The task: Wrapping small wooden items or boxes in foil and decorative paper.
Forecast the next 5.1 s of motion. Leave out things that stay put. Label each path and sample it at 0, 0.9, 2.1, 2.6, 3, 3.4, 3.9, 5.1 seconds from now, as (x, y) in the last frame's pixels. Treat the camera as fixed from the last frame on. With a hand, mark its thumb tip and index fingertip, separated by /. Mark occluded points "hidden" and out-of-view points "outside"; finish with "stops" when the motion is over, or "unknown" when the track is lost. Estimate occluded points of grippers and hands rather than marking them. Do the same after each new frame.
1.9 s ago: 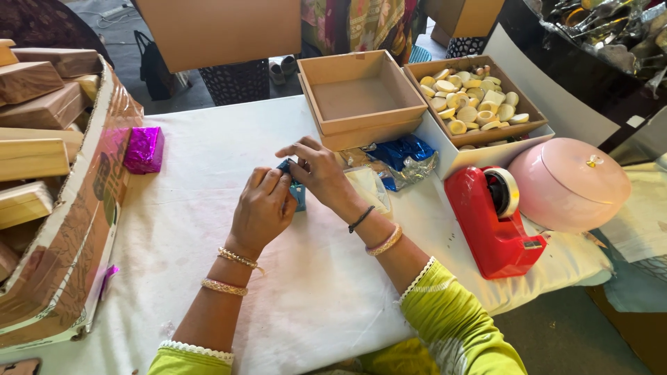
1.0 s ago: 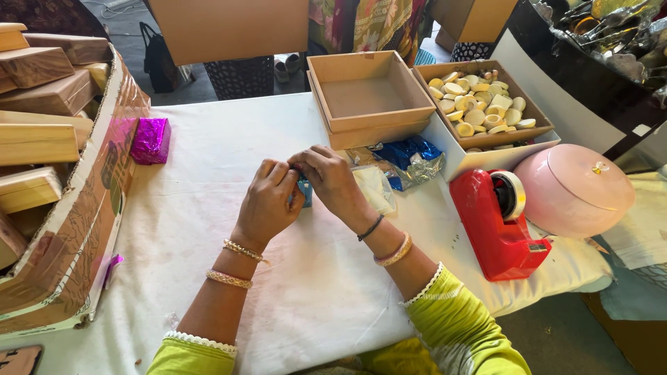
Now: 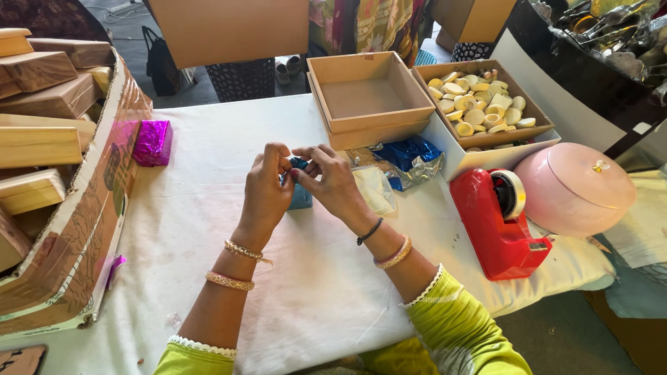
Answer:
left hand: (293, 171)/(286, 153) (287, 166)/(292, 165) (286, 190)/(290, 178) (286, 192)/(292, 168) (293, 195)/(289, 172) (291, 188)/(282, 172) stops
right hand: (296, 171)/(295, 152) (304, 166)/(302, 160) (301, 191)/(299, 174) (301, 189)/(300, 173) (319, 180)/(324, 165) (463, 227)/(472, 216) (542, 233)/(546, 230) (530, 246)/(537, 245)

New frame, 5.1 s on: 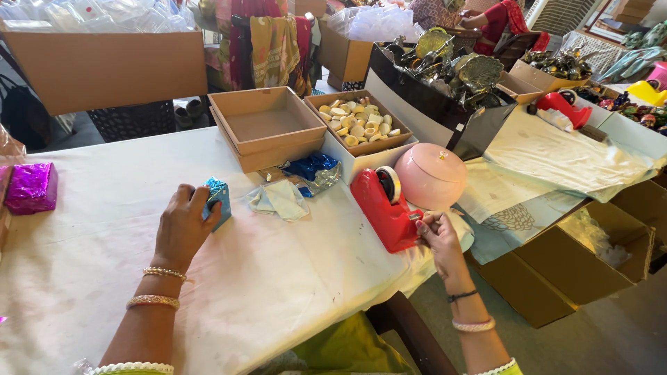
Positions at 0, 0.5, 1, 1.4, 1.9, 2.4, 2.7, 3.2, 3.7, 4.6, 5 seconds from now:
blue foil-wrapped box: (218, 203) (223, 200) (217, 202) (218, 204) (219, 202) (217, 197) (217, 196) (223, 196) (219, 183) (203, 186) (80, 168)
piece of clear tape: (419, 220) (401, 244) (236, 189) (221, 194) (220, 197) hidden hidden hidden hidden hidden hidden
left hand: (218, 204)/(206, 192) (223, 203)/(212, 192) (224, 213)/(214, 199) (225, 214)/(213, 200) (226, 213)/(212, 203) (226, 209)/(212, 185) (223, 207)/(210, 190) (214, 219)/(226, 196) (235, 209)/(201, 177) (196, 200)/(194, 188) (98, 193)/(56, 177)
right hand: (419, 224)/(424, 222) (398, 244)/(400, 245) (236, 186)/(245, 188) (218, 191)/(225, 189) (218, 196)/(227, 192) (223, 194)/(227, 182) (223, 192)/(226, 181) (235, 171)/(219, 189) (227, 181)/(223, 177) (240, 172)/(236, 168) (231, 180)/(227, 185)

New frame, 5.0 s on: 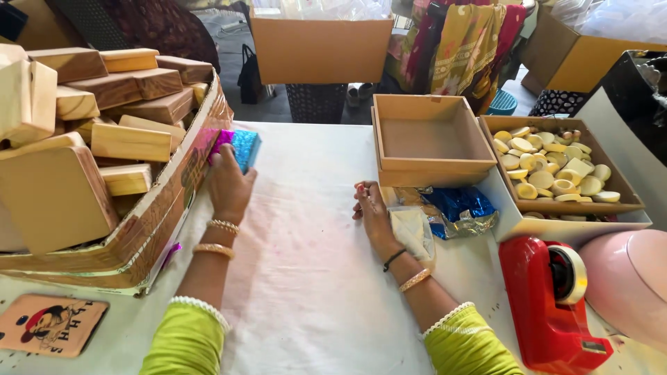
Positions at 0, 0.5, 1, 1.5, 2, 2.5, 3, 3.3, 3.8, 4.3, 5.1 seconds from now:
blue foil-wrapped box: (244, 149) (231, 137) (220, 141) stops
wooden box with swivel lid: (131, 143) (131, 143) (131, 143) (131, 143) (145, 128) (337, 190) (353, 208) (339, 207) (335, 223) (328, 228) (342, 200)
white wiping cloth: (413, 231) (413, 231) (413, 231) (413, 231) (397, 235) (362, 211) (364, 211) (356, 209) (353, 195) (346, 211) (314, 214)
left hand: (255, 168)/(231, 149) (234, 150)/(220, 141) (251, 167)/(242, 154) (232, 164)/(218, 144) (132, 129)/(134, 126) (335, 194)/(336, 176) (354, 209)/(353, 191) (346, 202)/(334, 177) (345, 222)/(334, 195) (341, 230)/(343, 197) (309, 185)/(328, 183)
right hand: (360, 187)/(356, 189) (358, 193)/(355, 195) (352, 196)/(352, 199) (341, 211)/(344, 212) (389, 233)/(395, 212) (356, 192)/(357, 177) (374, 191)/(366, 171) (361, 202)/(354, 191) (364, 190)/(365, 184) (345, 208)/(351, 202) (318, 229)/(315, 210)

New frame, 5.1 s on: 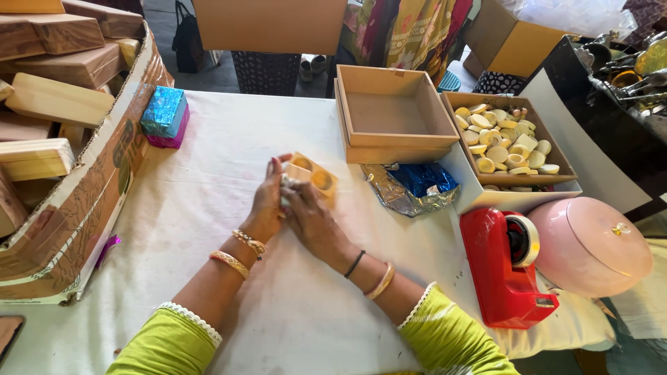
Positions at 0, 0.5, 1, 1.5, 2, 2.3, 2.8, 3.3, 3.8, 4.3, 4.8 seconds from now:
wooden box with swivel lid: (311, 177) (302, 198) (315, 194) (322, 202) (304, 213) stops
white wiping cloth: (288, 191) (315, 159) (365, 198) hidden hidden hidden hidden hidden hidden (382, 205) (382, 205)
purple and silver foil sheet: hidden hidden hidden hidden hidden hidden outside outside outside (239, 225) (323, 192)
left hand: (275, 161)/(295, 159) (313, 193)/(310, 157) (310, 195)/(316, 161) (324, 201)/(313, 162) (235, 266)/(223, 261) outside outside outside outside (236, 225)/(241, 195) (283, 170)/(281, 163)
right hand: (289, 207)/(286, 187) (319, 181)/(310, 162) (350, 165)/(353, 178) (337, 177)/(340, 171) (333, 168)/(336, 167) (333, 166)/(336, 166) (335, 163)/(340, 165) (334, 163)/(337, 164) (332, 172)/(335, 169) (343, 185)/(334, 175) (341, 180)/(342, 167)

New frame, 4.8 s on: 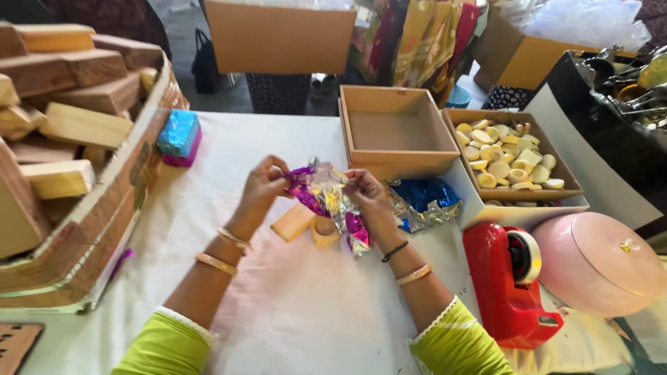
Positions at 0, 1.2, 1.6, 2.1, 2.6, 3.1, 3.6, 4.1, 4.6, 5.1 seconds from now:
wooden box with swivel lid: (306, 224) (306, 224) (306, 224) (306, 224) (303, 213) (312, 220) (313, 216) (315, 210) (347, 182) (322, 199)
purple and silver foil sheet: (328, 200) (311, 192) (318, 191) (313, 176) (295, 153) (292, 165) (287, 164) (286, 167) (298, 192) (306, 198)
left hand: (290, 178)/(288, 171) (327, 236)/(331, 207) (293, 239)/(297, 207) (327, 237)/(336, 204) (280, 186)/(288, 173) (292, 205)/(291, 203) (292, 211)/(289, 207) (306, 226)/(296, 215) (318, 250)/(307, 244) (322, 225)/(320, 224)
right hand: (346, 188)/(346, 176) (342, 188)/(337, 182) (344, 201)/(347, 167) (344, 196)/(350, 165) (312, 223)/(317, 187) (330, 210)/(335, 200) (318, 224)/(332, 182) (312, 234)/(318, 186) (347, 190)/(361, 171) (322, 211)/(332, 198)

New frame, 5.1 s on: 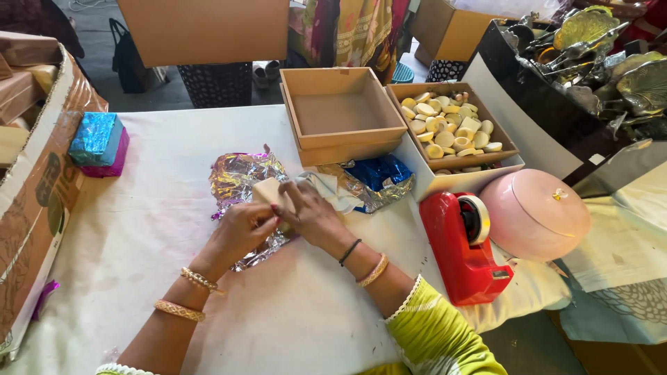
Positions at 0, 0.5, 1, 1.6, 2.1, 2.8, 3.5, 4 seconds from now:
wooden box with swivel lid: (271, 195) (270, 204) (270, 206) (267, 217) (267, 213) (262, 212) (240, 202) (240, 202)
white wiping cloth: (331, 192) (331, 192) (331, 192) (331, 192) (331, 192) (331, 192) (301, 198) (274, 204)
left hand: (277, 221)/(275, 221) (277, 232)/(267, 198) (269, 225)/(270, 198) (258, 220)/(262, 197) (259, 214)/(259, 206) (263, 214)/(261, 208) (291, 222)/(280, 203) (288, 221)/(276, 205)
right hand: (275, 207)/(283, 192) (284, 211)/(281, 177) (280, 205)/(281, 190) (281, 209)/(275, 191) (288, 200)/(290, 180) (428, 138)/(437, 119) (296, 193)/(302, 179) (286, 217)/(282, 205)

